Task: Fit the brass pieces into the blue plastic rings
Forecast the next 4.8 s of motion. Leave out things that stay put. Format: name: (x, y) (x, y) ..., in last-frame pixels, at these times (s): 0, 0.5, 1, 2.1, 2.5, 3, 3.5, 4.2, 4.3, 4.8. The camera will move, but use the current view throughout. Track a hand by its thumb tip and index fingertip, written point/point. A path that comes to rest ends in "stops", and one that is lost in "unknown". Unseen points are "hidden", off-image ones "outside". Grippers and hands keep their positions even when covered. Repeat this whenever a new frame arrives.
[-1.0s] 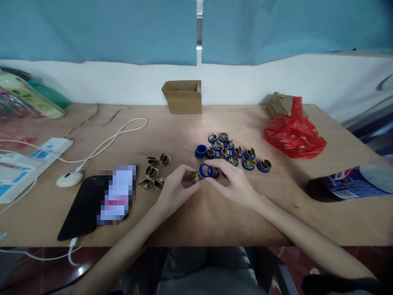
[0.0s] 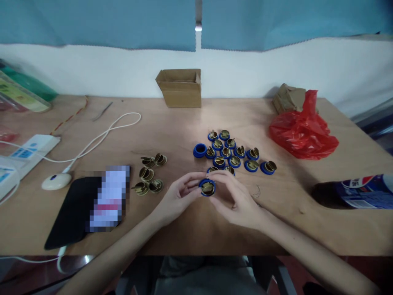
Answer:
brass hinged cap piece: (208, 188) (206, 191) (208, 191) (210, 191) (211, 187) (208, 186) (207, 185) (201, 197) (204, 196) (201, 188)
blue plastic ring: (208, 188) (206, 190) (208, 191) (210, 190) (211, 187) (208, 185) (207, 182) (203, 197) (205, 196) (202, 189)
left hand: (204, 189)/(207, 176) (204, 189)/(207, 177) (206, 187)/(209, 180) (207, 190)/(210, 179) (207, 194)/(210, 177) (206, 191)/(207, 175) (205, 184)/(207, 180) (211, 198)/(209, 183) (211, 194)/(212, 186) (211, 200)/(211, 181)
right hand: (212, 195)/(207, 179) (216, 188)/(206, 183) (215, 188)/(207, 185) (215, 186)/(212, 181) (217, 184)/(216, 177) (216, 190)/(213, 176) (216, 184)/(216, 175) (230, 173)/(228, 172) (234, 168)/(231, 168) (260, 190)/(263, 191)

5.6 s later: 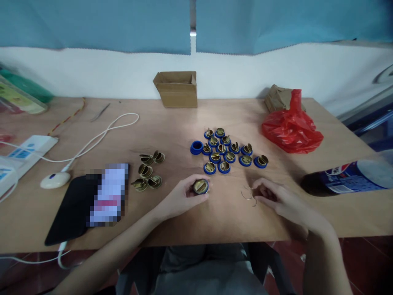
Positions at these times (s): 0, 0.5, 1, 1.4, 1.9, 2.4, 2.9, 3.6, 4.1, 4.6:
thin wire spring clip: (252, 201) (253, 200) (253, 199) (253, 198) (252, 199) (217, 179) (211, 190) (208, 190) hidden hidden
left hand: (208, 197)/(211, 183) (209, 196)/(210, 183) (209, 196)/(211, 183) (209, 197)/(211, 183) (210, 196)/(202, 180) (209, 195)/(205, 178) (211, 201)/(208, 179) (211, 198)/(208, 177) (209, 195)/(209, 180) (208, 196)/(208, 180)
right hand: (256, 195)/(254, 194) (258, 205)/(256, 197) (258, 204)/(255, 203) (258, 204)/(259, 204) (257, 203)/(255, 199) (217, 181)/(219, 182) (212, 195)/(215, 194) (209, 195)/(212, 197) stops

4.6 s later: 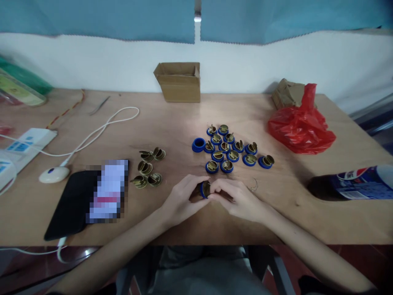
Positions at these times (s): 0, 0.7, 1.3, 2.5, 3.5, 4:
brass hinged cap piece: (205, 190) (206, 190) (206, 191) (203, 198) stops
blue plastic ring: (204, 190) (205, 190) (205, 192) (202, 200) stops
left hand: (209, 196)/(210, 180) (208, 195)/(211, 179) (209, 196)/(212, 181) (205, 195)/(208, 193) stops
right hand: (210, 195)/(214, 198) (210, 196)/(212, 196) (208, 196)/(213, 197) (213, 198)/(207, 198) (212, 203)/(211, 205) (208, 207)/(205, 200)

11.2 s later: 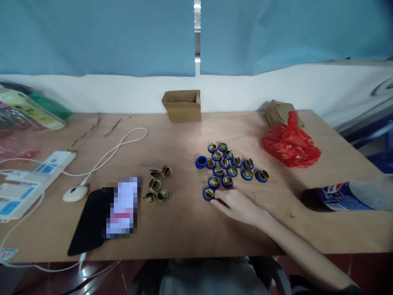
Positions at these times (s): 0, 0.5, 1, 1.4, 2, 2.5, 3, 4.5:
brass hinged cap piece: (163, 195) (163, 195) (178, 198) (185, 203) (184, 211) (193, 214) (206, 243) (208, 241)
blue plastic ring: (201, 161) (201, 161) (201, 161) (201, 161) (200, 162) (199, 214) (205, 239) (209, 236)
right hand: (213, 200)/(219, 204) (212, 200)/(219, 204) (215, 193)/(221, 201) (219, 175)/(216, 177) (201, 168)/(198, 163) (201, 225)/(194, 210) (210, 253)/(210, 232) (223, 230)/(217, 228)

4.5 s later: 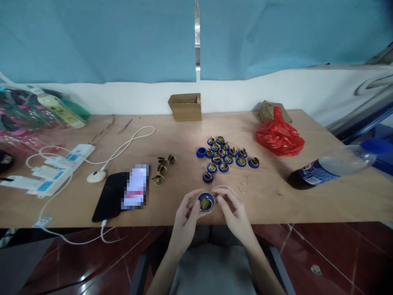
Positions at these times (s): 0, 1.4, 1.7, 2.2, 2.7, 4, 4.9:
brass hinged cap piece: (206, 203) (210, 198) (211, 200) (204, 198) (200, 197) stops
blue plastic ring: (206, 202) (210, 198) (211, 196) (204, 199) (200, 198) stops
left hand: (199, 199)/(201, 193) (210, 205)/(207, 193) (205, 202)/(207, 192) (208, 206)/(201, 193) (205, 203)/(197, 192) stops
right hand: (218, 197)/(213, 196) (216, 200)/(211, 207) (218, 202)/(212, 204) (221, 201)/(217, 195) (239, 186)/(241, 190) (224, 191)/(231, 197) (225, 195)/(228, 198)

